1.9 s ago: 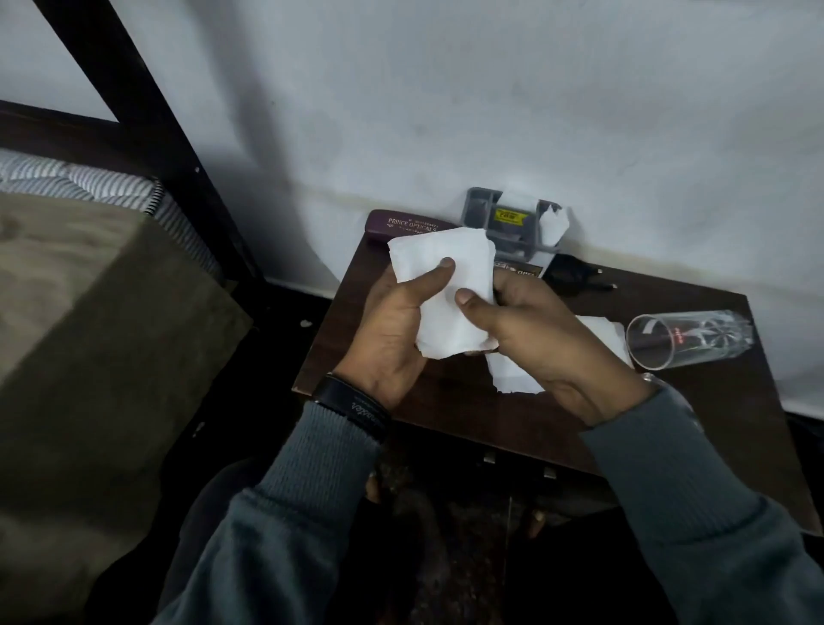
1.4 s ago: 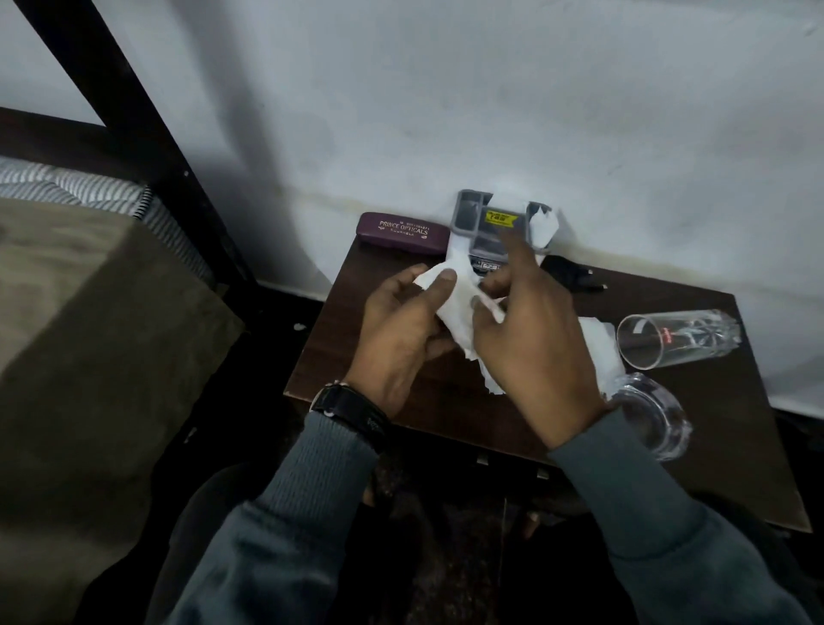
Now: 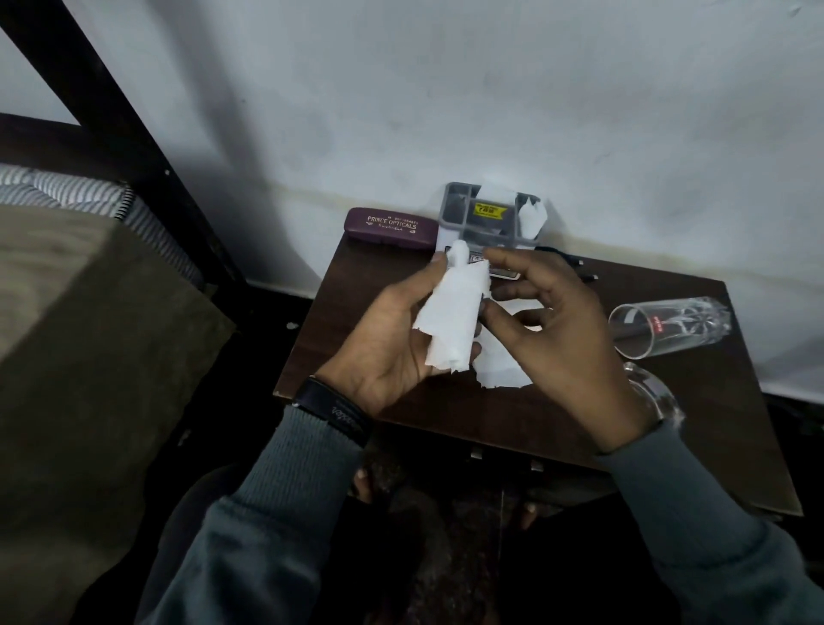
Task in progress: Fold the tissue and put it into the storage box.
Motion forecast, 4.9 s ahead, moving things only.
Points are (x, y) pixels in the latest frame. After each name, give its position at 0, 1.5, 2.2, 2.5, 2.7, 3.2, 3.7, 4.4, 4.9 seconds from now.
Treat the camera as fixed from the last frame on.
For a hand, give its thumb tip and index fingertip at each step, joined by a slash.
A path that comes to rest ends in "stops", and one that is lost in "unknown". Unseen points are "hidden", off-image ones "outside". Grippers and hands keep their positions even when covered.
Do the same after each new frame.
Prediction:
white tissue: (452, 311) (451, 338) (465, 348) (456, 325) (454, 323) (458, 327) (445, 267) (448, 164) (447, 188)
left hand: (452, 259)/(482, 281) (445, 306)/(438, 263) (448, 308)/(440, 259) (433, 292)/(415, 242) (453, 283)/(427, 256) (467, 322)/(443, 250) (469, 286)/(405, 217) (460, 275)/(405, 244) (464, 280)/(421, 254)
right hand: (483, 306)/(485, 251) (537, 285)/(551, 254) (478, 313)/(489, 290) (503, 308)/(500, 287) (483, 319)/(510, 269) (461, 332)/(467, 252) (479, 259)/(466, 246) (497, 147)/(491, 100) (501, 167)/(490, 129)

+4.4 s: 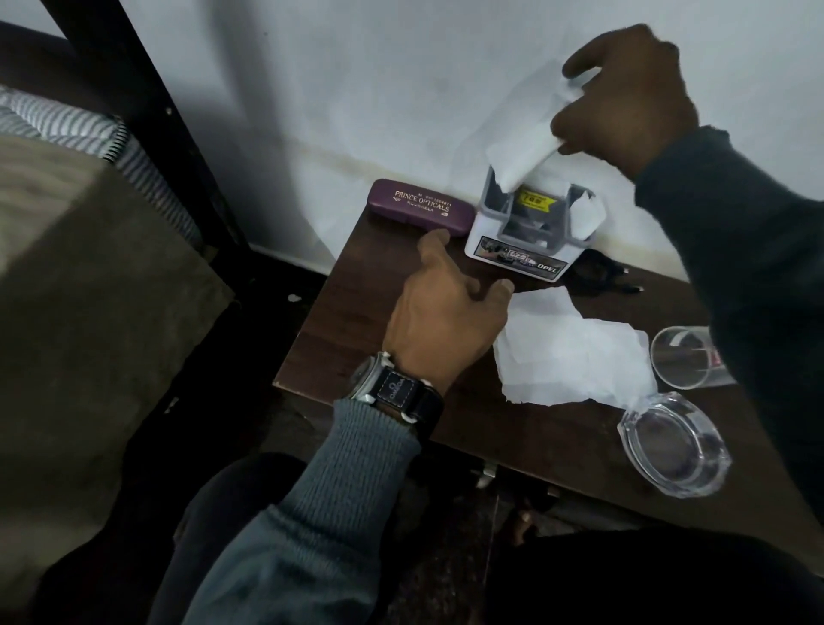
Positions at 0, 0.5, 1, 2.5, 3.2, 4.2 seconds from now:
white tissue: (528, 139) (520, 170) (522, 189) (512, 190) stops
white tissue: (546, 180) hidden hidden (547, 178) (494, 301) (496, 274)
left hand: (508, 277)/(443, 230) (511, 282)/(460, 244) (531, 254)/(480, 156) (472, 200)/(415, 144) (439, 197)/(511, 214) (473, 202)/(511, 214)
right hand: (568, 127)/(568, 67) (568, 152)/(559, 104) (567, 161)/(551, 146) (553, 166)/(554, 145) (535, 166)/(543, 177) (569, 286)/(577, 277)

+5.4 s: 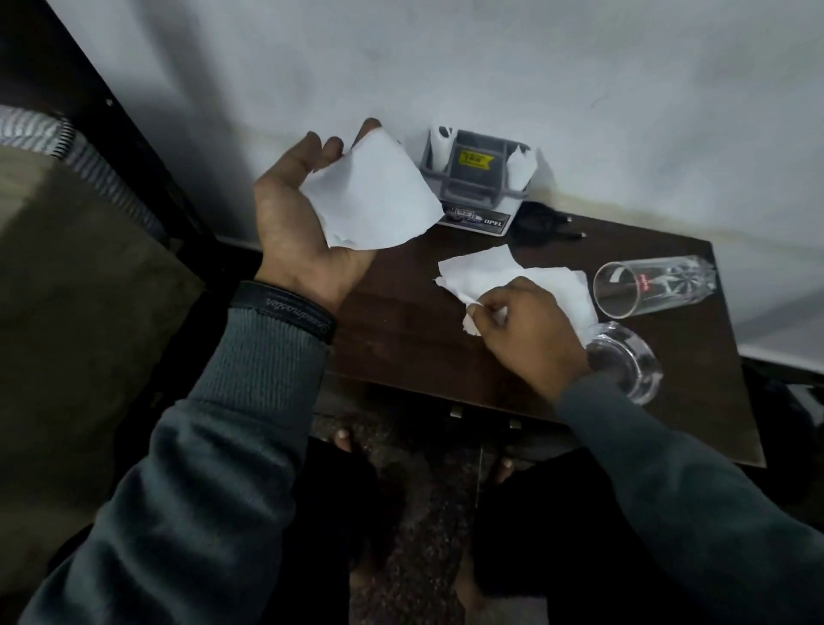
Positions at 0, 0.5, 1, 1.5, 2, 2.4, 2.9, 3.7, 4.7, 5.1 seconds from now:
white tissue: (373, 193) (371, 201) (381, 207) (389, 221) (364, 204) (381, 214) (384, 218) (375, 179) (421, 217) (431, 213)
white tissue: (482, 274) (474, 279) (483, 268) (505, 212) (488, 252) (524, 184) (418, 197) hidden hidden hidden
white tissue: hidden hidden hidden hidden hidden (491, 274) (491, 274) (471, 309) (443, 183) hidden
left hand: (333, 139)/(347, 149) (329, 143)/(347, 155) (347, 148)/(359, 158) (371, 167)/(376, 173) (333, 157)/(343, 152) (361, 171)/(355, 177) (364, 160)/(423, 149) (350, 156)/(356, 129) (396, 182)/(424, 169) (413, 174)/(427, 161)
right hand: (475, 308)/(478, 312) (484, 286)/(491, 290) (499, 277)/(505, 273) (521, 216)/(500, 190) (505, 264)/(505, 267) (536, 192)/(525, 201) (428, 231)/(438, 195) (456, 340)/(466, 313) (486, 123)/(439, 147) (436, 103)/(453, 157)

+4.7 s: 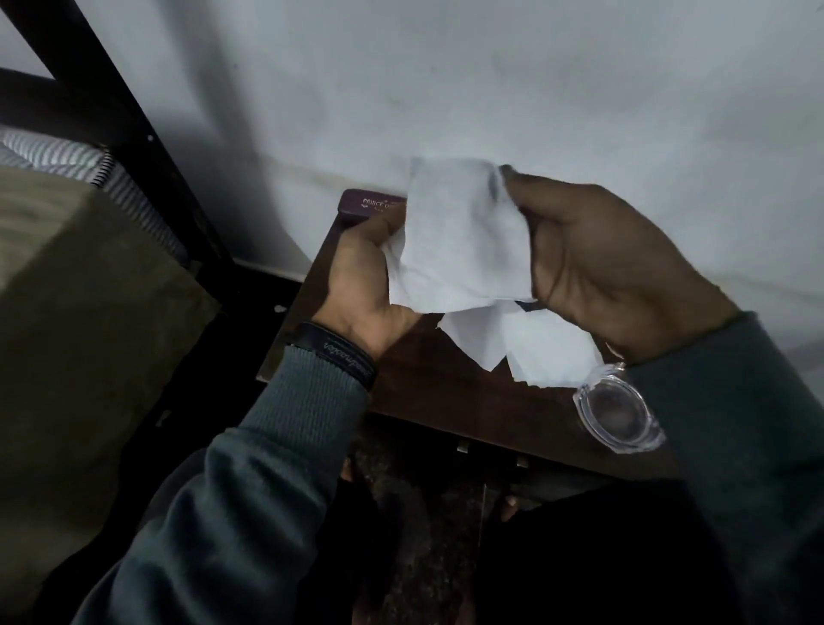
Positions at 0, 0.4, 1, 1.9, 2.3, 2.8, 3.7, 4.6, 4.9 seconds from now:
white tissue: (438, 258) (449, 254) (463, 246) (454, 257) (455, 247) (458, 242) (461, 240) (524, 156) (512, 165)
left hand: (415, 224)/(444, 215) (432, 217)/(446, 206) (424, 213)/(460, 193) (431, 203)/(461, 207) (451, 225)/(461, 205) (447, 236)/(446, 190) (454, 228)/(459, 221) (432, 224)/(404, 212) (413, 199)/(404, 202)
right hand: (504, 178)/(458, 195) (458, 157)/(470, 203) (489, 208)/(492, 211) (464, 217)/(470, 228) (467, 206)/(472, 206) (486, 211)/(488, 227) (448, 271)/(464, 213) (548, 136)/(551, 108) (534, 153)/(528, 135)

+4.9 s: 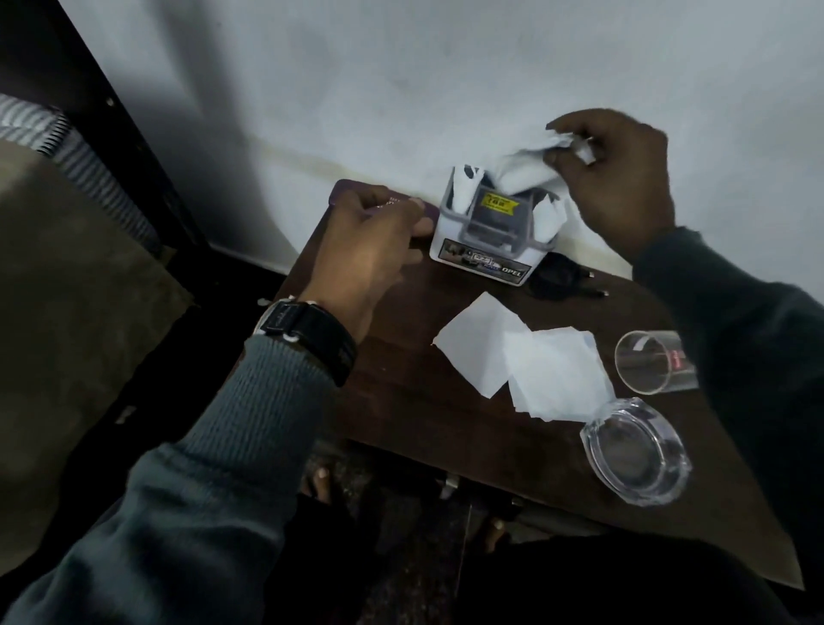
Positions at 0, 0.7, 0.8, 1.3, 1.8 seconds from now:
white tissue: (530, 165) (512, 183) stops
white tissue: (479, 343) (479, 343) (479, 343) (494, 348) (554, 360)
left hand: (415, 197)/(404, 199) (471, 277)/(443, 259) (477, 319)/(453, 285) (473, 347)/(458, 296) (485, 333)/(462, 291)
right hand: (558, 153)/(552, 132) (578, 240)/(582, 226) (564, 316)/(571, 304) (506, 322)/(509, 319) (564, 364)/(580, 331)

